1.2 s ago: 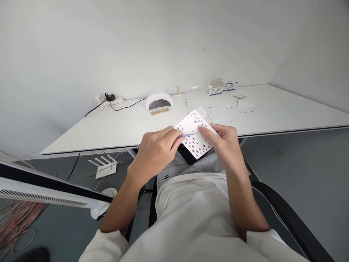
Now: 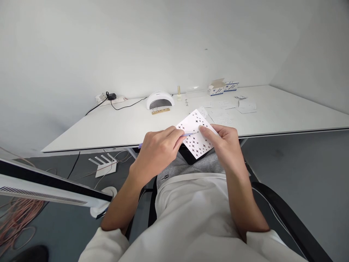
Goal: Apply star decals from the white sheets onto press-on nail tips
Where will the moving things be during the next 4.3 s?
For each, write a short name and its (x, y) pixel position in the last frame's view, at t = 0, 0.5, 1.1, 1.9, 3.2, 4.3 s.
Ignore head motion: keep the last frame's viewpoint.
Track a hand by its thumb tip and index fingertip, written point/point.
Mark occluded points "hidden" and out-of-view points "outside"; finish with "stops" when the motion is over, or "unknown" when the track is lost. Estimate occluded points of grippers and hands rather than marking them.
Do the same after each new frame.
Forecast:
purple tweezers: (184, 135) (184, 136) (183, 136) (175, 135) (173, 133) (158, 125)
white sheet of black sparkle decals: (196, 134) (196, 134) (195, 135) (196, 135) (195, 137) (210, 117)
left hand: (184, 136)/(182, 138) (184, 136)/(183, 139) (185, 136)/(183, 139) (181, 136)/(184, 134) (176, 134)/(182, 137) (161, 126)/(163, 126)
right hand: (201, 127)/(208, 141) (200, 127)/(202, 138) (200, 127)/(200, 138) (200, 128)/(203, 139) (199, 129)/(201, 140) (185, 135)/(186, 132)

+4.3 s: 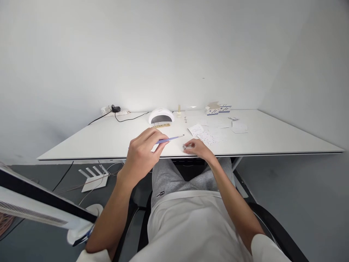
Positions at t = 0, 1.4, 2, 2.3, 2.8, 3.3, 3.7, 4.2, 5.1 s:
purple tweezers: (164, 140) (178, 149) stops
press-on nail tip on small stand: (184, 147) (197, 142) stops
left hand: (166, 142)/(167, 141) (182, 149)/(182, 151) stops
right hand: (184, 150)/(185, 147) (198, 144)/(197, 144) stops

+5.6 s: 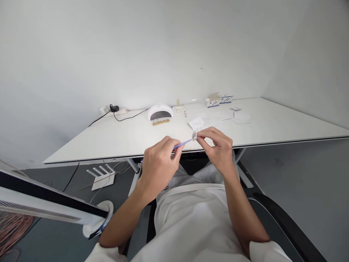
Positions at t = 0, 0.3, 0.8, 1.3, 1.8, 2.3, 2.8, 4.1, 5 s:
purple tweezers: (176, 146) (176, 146) (175, 146) (174, 148) (174, 148) (163, 136) (138, 143) (137, 142) (140, 148)
press-on nail tip on small stand: (194, 136) (194, 137) (194, 136) (193, 137) (191, 138) (190, 139) (184, 147) (178, 150) (177, 152)
left hand: (180, 145)/(180, 148) (180, 145)/(179, 148) (180, 145)/(179, 148) (179, 145)/(178, 148) (179, 145)/(178, 149) (168, 138)/(174, 133) (155, 136)/(145, 137) (146, 129)/(139, 140) (150, 134)/(142, 143)
right hand: (199, 137)/(194, 138) (198, 138)/(194, 138) (199, 137)/(195, 138) (199, 139)/(193, 137) (196, 137)/(192, 138) (192, 140)/(192, 141) (188, 149)/(187, 151) (183, 152)/(182, 154) (179, 154)/(179, 153)

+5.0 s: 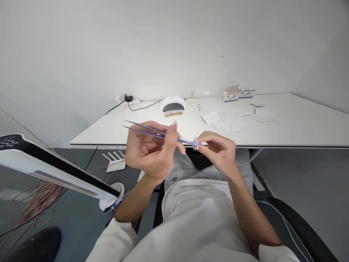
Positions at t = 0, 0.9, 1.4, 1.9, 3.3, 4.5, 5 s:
purple tweezers: (162, 135) (159, 125) (158, 125) (153, 121) (186, 134) (201, 146) (201, 145)
white sheet of small star decals: (210, 118) (210, 118) (210, 118) (210, 118) (236, 124) stops
press-on nail tip on small stand: (196, 143) (203, 134) (197, 134) (197, 134) (204, 132) hidden hidden
left hand: (173, 121)/(164, 130) (171, 116)/(163, 124) (169, 116)/(162, 123) (166, 112)/(157, 121) (194, 132)/(191, 141) (208, 143)/(200, 153) (207, 143)/(199, 153)
right hand: (196, 146)/(197, 145) (203, 135)/(201, 133) (196, 136)/(196, 135) (196, 137)/(197, 135) (241, 120)/(239, 119) (225, 133)/(223, 132) (225, 132)/(223, 137)

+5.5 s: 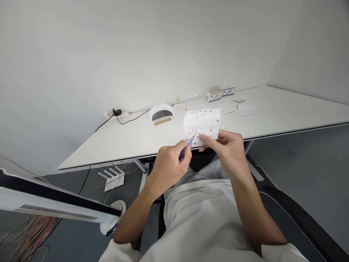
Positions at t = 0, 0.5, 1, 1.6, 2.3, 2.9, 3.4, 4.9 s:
purple tweezers: (183, 151) (183, 150) (183, 151) (184, 151) (184, 151) (185, 151) (187, 150) (181, 142)
left hand: (189, 148)/(183, 159) (189, 147)/(183, 159) (189, 147)/(183, 160) (190, 146)/(183, 158) (190, 146)/(182, 158) (191, 147)/(184, 158) (192, 146)/(185, 158) (186, 143)/(190, 132)
right hand: (201, 135)/(200, 139) (200, 136)/(202, 144) (199, 136)/(199, 140) (199, 137)/(200, 141) (199, 133)/(198, 129) (199, 135)/(196, 131) stops

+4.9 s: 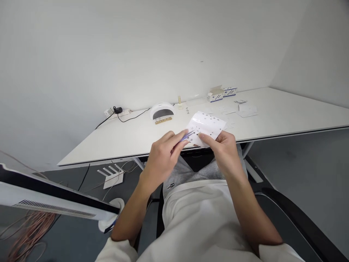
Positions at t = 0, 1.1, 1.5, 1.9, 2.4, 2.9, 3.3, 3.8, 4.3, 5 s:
purple tweezers: (181, 140) (176, 145) (176, 146) (176, 147) (171, 145) (158, 139) (153, 139) (152, 139) (165, 145) (167, 146)
white sheet of small star decals: hidden (198, 144) (197, 145) (196, 145) (195, 143) (204, 125) (200, 124) stops
left hand: (186, 142)/(190, 131) (176, 147)/(187, 143) (176, 148)/(187, 144) (176, 148)/(188, 145) (177, 147)/(186, 145) (165, 139)/(167, 139) (161, 138)/(163, 139) (161, 138)/(163, 139) (174, 146)/(176, 145) (174, 146)/(177, 146)
right hand: (199, 133)/(197, 133) (202, 135)/(206, 148) (202, 137)/(210, 149) (202, 138)/(213, 149) (202, 137)/(213, 146) (210, 121)/(215, 122) (186, 142)/(186, 138) (187, 135)/(188, 133) (190, 142)/(192, 141) (190, 144)/(192, 141)

